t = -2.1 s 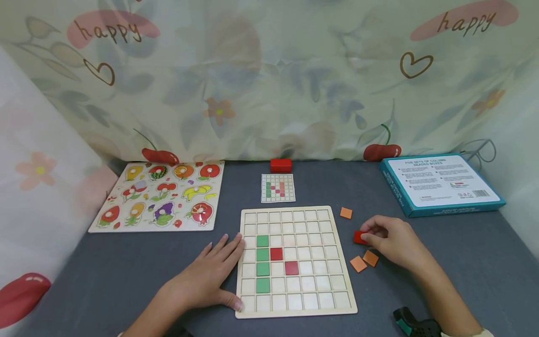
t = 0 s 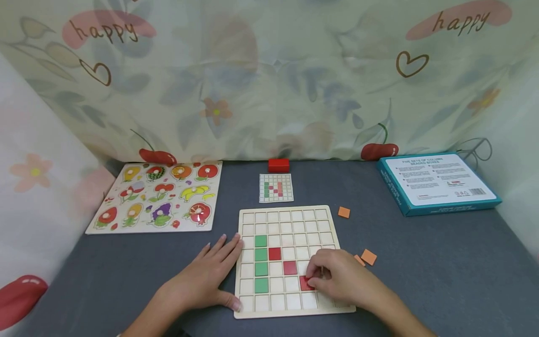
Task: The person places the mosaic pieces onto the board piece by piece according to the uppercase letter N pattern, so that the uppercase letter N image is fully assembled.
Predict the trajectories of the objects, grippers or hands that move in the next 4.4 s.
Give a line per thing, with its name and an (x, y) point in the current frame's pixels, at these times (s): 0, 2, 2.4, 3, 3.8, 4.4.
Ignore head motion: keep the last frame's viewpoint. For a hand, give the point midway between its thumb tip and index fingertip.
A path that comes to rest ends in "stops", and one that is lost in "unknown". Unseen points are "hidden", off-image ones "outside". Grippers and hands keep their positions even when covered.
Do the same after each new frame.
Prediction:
orange square tile: (369, 256) (359, 244) (354, 243) (318, 255) (303, 268) (304, 267)
right hand: (309, 276) (354, 239) (349, 238) (315, 250) (302, 262) (325, 250)

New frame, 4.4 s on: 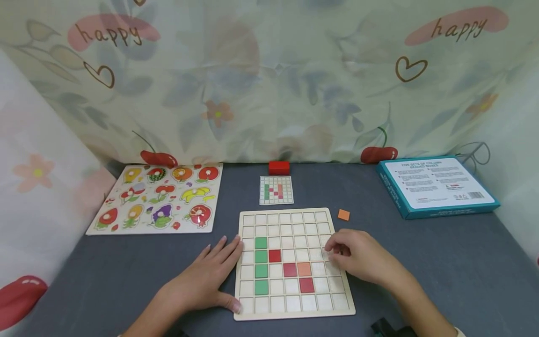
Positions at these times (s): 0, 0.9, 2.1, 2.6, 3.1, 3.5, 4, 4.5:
orange square tile: hidden (351, 264) (340, 253) (319, 251) (304, 252) stops
right hand: (325, 252) (346, 261) (337, 246) (318, 244) (303, 245) (301, 247) (316, 231) (342, 219)

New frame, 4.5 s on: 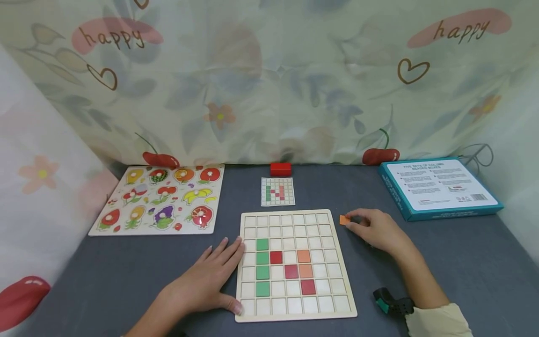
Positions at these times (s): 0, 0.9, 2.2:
orange square tile: (344, 220) (350, 237) (302, 241)
right hand: (343, 221) (345, 234) (303, 234)

